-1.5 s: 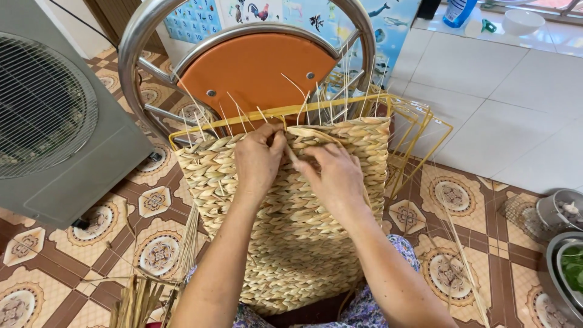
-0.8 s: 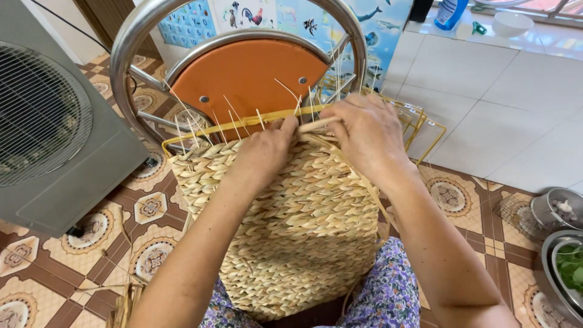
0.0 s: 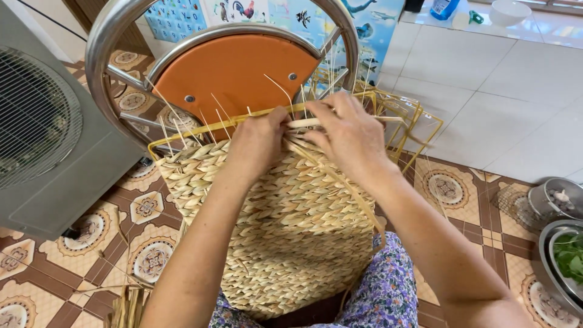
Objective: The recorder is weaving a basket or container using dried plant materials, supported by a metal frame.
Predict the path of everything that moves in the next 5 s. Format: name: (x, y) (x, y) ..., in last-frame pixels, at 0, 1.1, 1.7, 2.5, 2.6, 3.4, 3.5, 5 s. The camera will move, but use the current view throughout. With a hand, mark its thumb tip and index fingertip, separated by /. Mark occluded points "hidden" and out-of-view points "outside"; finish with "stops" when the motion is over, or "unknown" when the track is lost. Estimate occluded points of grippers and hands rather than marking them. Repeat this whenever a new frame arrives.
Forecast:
tan dried plant strand: (342, 178) (387, 182) (391, 107) (384, 219) (386, 224) (397, 259) (397, 260) (381, 100)
short brownish dried plant strand: (346, 120) (406, 107) (390, 117) (318, 126) (318, 130) hidden hidden (307, 134)
left hand: (280, 126)/(280, 121) (301, 135)/(299, 126) (287, 129)/(284, 121) (302, 130)/(301, 118) (304, 127)/(302, 121) (298, 125)/(302, 124) (298, 124)/(300, 127) (298, 123)/(295, 120)
right hand: (306, 136)/(307, 118) (317, 117)/(310, 106) (305, 115)/(304, 101) (318, 137)/(321, 113) (318, 140)/(318, 113) (310, 144)/(313, 138) (308, 151)/(307, 140) (311, 130)/(309, 125)

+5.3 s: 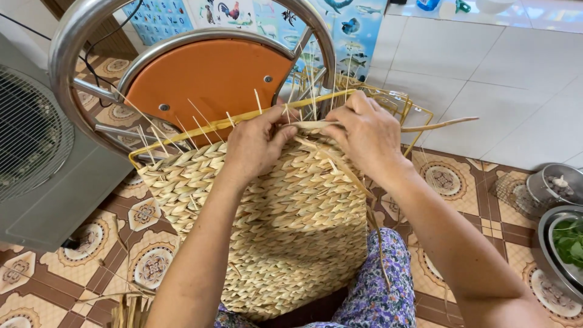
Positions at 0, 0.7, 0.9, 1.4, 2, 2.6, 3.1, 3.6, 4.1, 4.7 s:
tan dried plant strand: (357, 182) (369, 230) (363, 191) (348, 93) (422, 110) (348, 146) (359, 165) (323, 139) (365, 193) (344, 192)
short brownish dried plant strand: (401, 128) (375, 132) (400, 135) (385, 120) (336, 167) (331, 159) (350, 130) (339, 88) (415, 99) (342, 120)
left hand: (293, 129)/(293, 117) (286, 120)/(282, 114) (302, 137)/(300, 129) (287, 126)/(284, 116) (298, 123)/(297, 120) (289, 130)/(281, 113) (294, 120)/(291, 114) (297, 126)/(295, 124) (302, 120)/(301, 119) (310, 123)/(315, 118)
right hand: (322, 135)/(332, 121) (307, 151)/(299, 130) (318, 126)/(315, 118) (305, 125)/(305, 105) (320, 136)/(327, 122) (358, 122)/(362, 120) (344, 137)/(344, 130) (339, 127)/(331, 109) (317, 121)/(317, 109) (343, 130)/(352, 118)

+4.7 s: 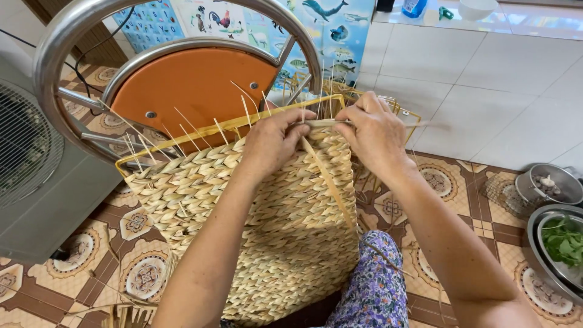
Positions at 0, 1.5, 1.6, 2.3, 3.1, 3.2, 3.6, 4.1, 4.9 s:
woven straw panel on yellow metal frame: (255, 219) (261, 211) (260, 212) (263, 212) (267, 216) (266, 215) (263, 214) (262, 214) (272, 213)
tan dried plant strand: (335, 193) (441, 146) (423, 149) (350, 116) (422, 153) (404, 149) (350, 136) (359, 154) (358, 152)
short brownish dried plant strand: (332, 122) (332, 142) (346, 154) (351, 145) (380, 60) (399, 65) (344, 113) (377, 105) hidden
left hand: (301, 126)/(306, 120) (311, 116)/(310, 112) (312, 118)/(313, 115) (319, 113)/(323, 109) (329, 116)/(321, 112) (328, 115)/(322, 110) (329, 109)/(323, 106) (342, 116)/(342, 106) (246, 272)/(247, 259)
right hand: (333, 132)/(342, 120) (330, 117)/(327, 112) (336, 118)/(335, 103) (356, 123)/(356, 131) (350, 109)/(348, 104) (346, 111)/(343, 100) (348, 124)/(345, 117) (355, 118)/(358, 107) (372, 120)/(368, 118)

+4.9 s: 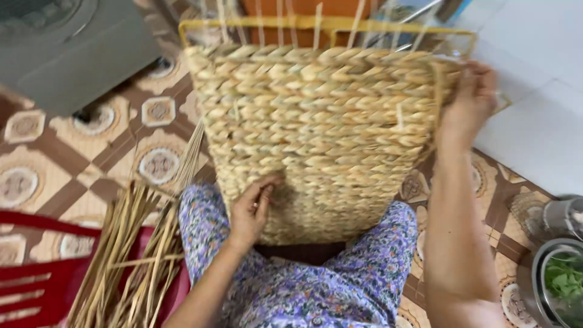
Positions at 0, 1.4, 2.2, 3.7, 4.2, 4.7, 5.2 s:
woven straw panel on yellow metal frame: (319, 137) (350, 134) (306, 135) (320, 134) (324, 135) (321, 135) (317, 135)
tan dried plant strand: (437, 100) (468, 102) (450, 73) (460, 114) (473, 58) outside outside
long golden dried plant strand: hidden (97, 189) (430, 120) outside (581, 86) (574, 109) (465, 70)
left hand: (270, 187)/(275, 176) (108, 148)/(108, 154) (424, 129)/(437, 110) (446, 45)/(448, 34) (462, 37)/(462, 27) (454, 65)/(448, 49) (456, 52)/(459, 31)
right hand: (472, 65)/(469, 62) (500, 87)/(484, 75) (485, 121)/(476, 110) (451, 48)/(457, 43) (472, 75)/(477, 68) (469, 42)/(469, 29) (476, 31)/(477, 12)

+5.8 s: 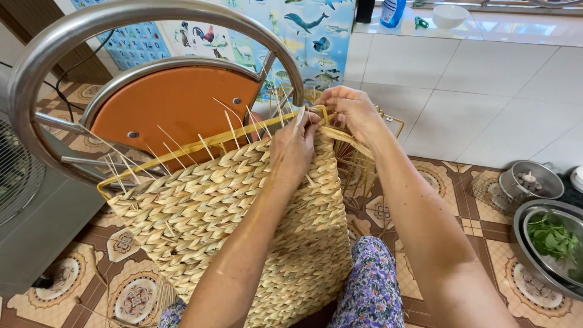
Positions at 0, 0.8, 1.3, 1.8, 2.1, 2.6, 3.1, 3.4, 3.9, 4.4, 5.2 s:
tan dried plant strand: (351, 141) (353, 142) (364, 149) (381, 156) (383, 162) (383, 156) (422, 172) (441, 110) (314, 96) (292, 66) (308, 104)
short brownish dried plant strand: (356, 131) (356, 131) (356, 131) (356, 131) (356, 131) (397, 92) (349, 58) (331, 54) (365, 107) (365, 110) (391, 121)
long golden dried plant strand: (301, 117) (339, 114) (350, 99) (390, 101) (444, 74) (419, 211) (326, 217) (312, 221) (299, 220) (297, 224) (375, 205)
left hand: (317, 125)/(316, 120) (310, 126)/(302, 121) (307, 126)/(299, 123) (310, 127)/(305, 122) (342, 124)/(332, 106) (323, 111)/(323, 110) (334, 114)/(326, 116) (328, 112)/(321, 116) (310, 129)/(306, 114) (309, 112)/(296, 115) (328, 134)/(317, 139)
right hand: (334, 106)/(326, 96) (355, 97)/(351, 100) (373, 91)/(370, 100) (421, 78)/(414, 83) (440, 66)/(420, 66) (336, 117)/(339, 117) (333, 134)/(337, 123) (331, 122)/(333, 123) (326, 122)/(318, 107) (322, 124)/(317, 117) (327, 125)/(323, 117)

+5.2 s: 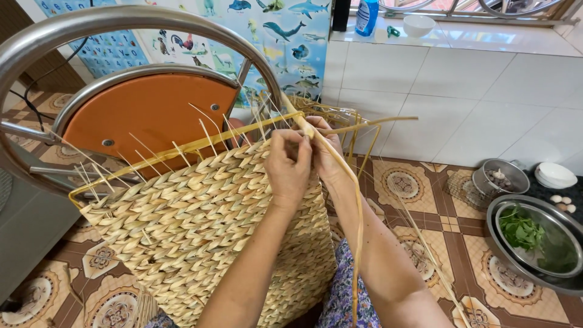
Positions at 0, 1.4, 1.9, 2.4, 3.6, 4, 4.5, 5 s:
tan dried plant strand: (290, 108) (263, 190) (297, 206) (298, 221) (277, 244) (208, 201) (372, 102) (150, 165)
short brownish dried plant strand: (372, 122) (369, 118) (275, 111) (301, 66) hidden hidden hidden (273, 161)
long golden dried plant strand: (359, 205) (369, 207) (254, 221) (252, 159) (193, 220) (198, 209) (204, 197) (238, 203)
left hand: (310, 136)/(300, 141) (264, 229)/(265, 228) (287, 311)/(290, 308) (287, 136)/(290, 131) (286, 169)/(279, 127) (254, 130)/(262, 142) (281, 130)/(280, 129) (246, 150)/(236, 141)
right hand: (309, 127)/(306, 120) (308, 131)/(307, 119) (299, 133)/(292, 124) (300, 117)/(298, 112) (298, 119)/(292, 114) (284, 134)/(276, 123) (289, 120)/(284, 115) (279, 132)/(277, 126)

